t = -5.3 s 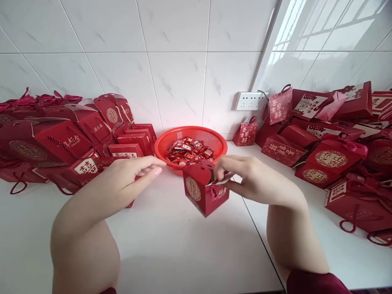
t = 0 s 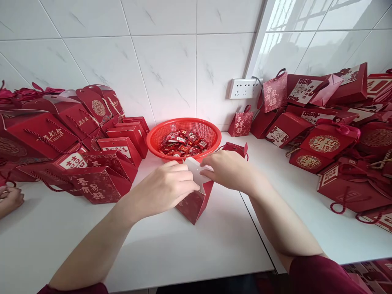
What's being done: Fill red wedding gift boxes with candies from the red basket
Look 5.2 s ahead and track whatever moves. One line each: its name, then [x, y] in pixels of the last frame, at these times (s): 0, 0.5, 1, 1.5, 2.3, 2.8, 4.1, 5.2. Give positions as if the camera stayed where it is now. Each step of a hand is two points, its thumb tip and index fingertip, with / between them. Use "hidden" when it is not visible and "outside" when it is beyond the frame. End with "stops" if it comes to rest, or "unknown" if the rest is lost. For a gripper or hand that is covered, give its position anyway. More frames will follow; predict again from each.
red floral gift box with fold-over flap: [196, 194] [202, 222] [198, 217] [187, 195] [187, 194] [184, 183] [193, 177] [190, 195]
left hand: [189, 184]/[194, 192] [189, 189]/[192, 175] [188, 196]/[179, 200] [185, 172]/[183, 164] [183, 172]/[173, 182] [177, 171]/[171, 185] [185, 172]/[192, 172] [177, 210]/[172, 204]
right hand: [204, 169]/[211, 174] [205, 173]/[204, 182] [202, 185]/[198, 184] [191, 176]/[187, 173] [191, 171]/[200, 177] [194, 184]/[185, 178] [196, 174]/[194, 177] [207, 161]/[201, 161]

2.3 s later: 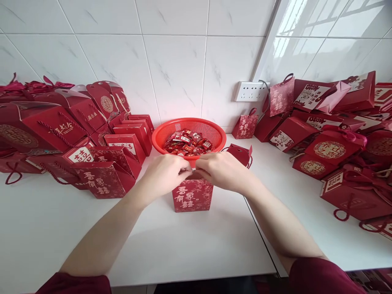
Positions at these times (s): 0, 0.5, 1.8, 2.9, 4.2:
red floral gift box with fold-over flap: [192, 192] [189, 181] [200, 175] [195, 193] [196, 192]
left hand: [190, 170]/[179, 180] [185, 169]/[178, 183] [193, 170]/[199, 171] [184, 208]/[178, 201] [184, 207]/[180, 202]
right hand: [197, 169]/[206, 176] [200, 183]/[192, 176] [202, 172]/[200, 176] [216, 160]/[209, 160] [192, 152]/[190, 155]

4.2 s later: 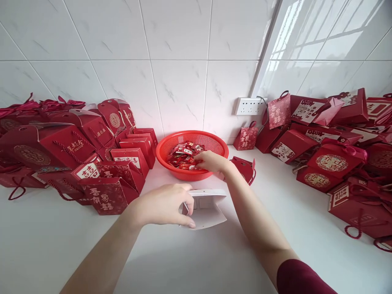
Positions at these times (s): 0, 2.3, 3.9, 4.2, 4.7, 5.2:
red floral gift box with fold-over flap: [204, 208] [195, 205] [196, 194] [197, 194] [208, 199] [201, 198]
orange-red wrapped candy: hidden hidden [214, 150] [215, 154] [219, 165] [205, 178]
left hand: [193, 226]/[189, 220] [190, 217]/[173, 215] [198, 180]/[178, 187] [197, 181]/[184, 191] [204, 195]/[188, 206] [198, 190]/[212, 181]
right hand: [197, 166]/[196, 169] [214, 186]/[213, 192] [211, 149]/[211, 155] [213, 155]/[208, 156] [220, 174]/[212, 163] [207, 187]/[200, 166]

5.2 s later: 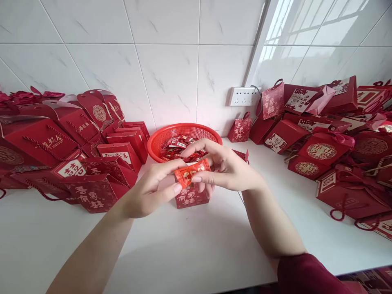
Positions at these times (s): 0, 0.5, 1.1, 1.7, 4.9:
orange-red wrapped candy: [192, 172] [184, 163] [184, 159] [187, 168] [198, 202]
left hand: [185, 185]/[200, 175] [181, 168]/[189, 177] [184, 167]/[181, 170] [184, 172]/[176, 183] [193, 211]/[177, 212]
right hand: [194, 181]/[187, 160] [191, 168]/[180, 153] [180, 177]/[188, 182] [184, 173]/[188, 175] [185, 167]/[182, 168]

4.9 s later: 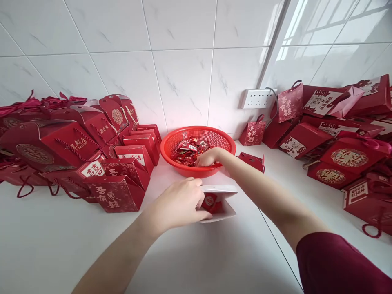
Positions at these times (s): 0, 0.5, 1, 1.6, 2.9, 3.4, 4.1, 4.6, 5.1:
red floral gift box with fold-over flap: [216, 203] [216, 202] [211, 192] [204, 192] [210, 204] [210, 204] [211, 207] [212, 213] [213, 213]
red and gold wrapped candy: hidden hidden hidden hidden [208, 180] [214, 174] hidden hidden hidden
left hand: [212, 216]/[195, 216] [211, 213]/[195, 214] [209, 187]/[200, 195] [194, 181]/[195, 172] [206, 172]/[197, 186] [200, 169]/[197, 181] [202, 223]/[191, 216] [201, 233]/[192, 221] [201, 231]/[189, 223]
right hand: [199, 170]/[196, 171] [197, 169]/[197, 166] [202, 167]/[203, 164] [195, 170]/[195, 168] [211, 189]/[209, 170] [222, 182]/[212, 172] [233, 196]/[240, 210] [234, 202]/[247, 213] [237, 203]/[249, 216]

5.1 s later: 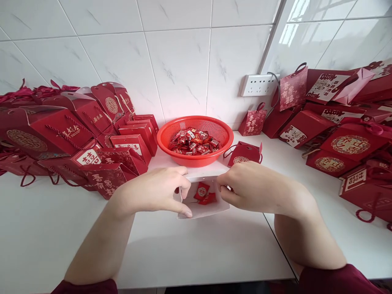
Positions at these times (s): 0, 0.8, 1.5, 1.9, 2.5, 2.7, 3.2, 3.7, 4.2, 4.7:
red floral gift box with fold-over flap: [204, 197] [206, 196] [205, 203] [207, 201] [202, 178] [203, 170] [202, 171] [200, 181] stops
red and gold wrapped candy: hidden hidden [256, 176] [268, 190] [194, 183] hidden hidden hidden hidden hidden
left hand: [192, 213]/[180, 206] [186, 216]/[182, 213] [189, 227]/[182, 218] [190, 223]/[182, 215] [186, 187]/[191, 184] [191, 178]/[193, 155] [191, 166]/[198, 147] [189, 165]/[194, 164] [186, 170]/[191, 169] [197, 165]/[185, 174]
right hand: [228, 187]/[239, 198] [230, 185]/[239, 197] [241, 184]/[236, 181] [253, 192]/[245, 190] [218, 180]/[214, 171] [213, 172]/[210, 160] [216, 165]/[202, 152] [209, 167]/[214, 167] [202, 166]/[215, 176] [205, 168]/[211, 177]

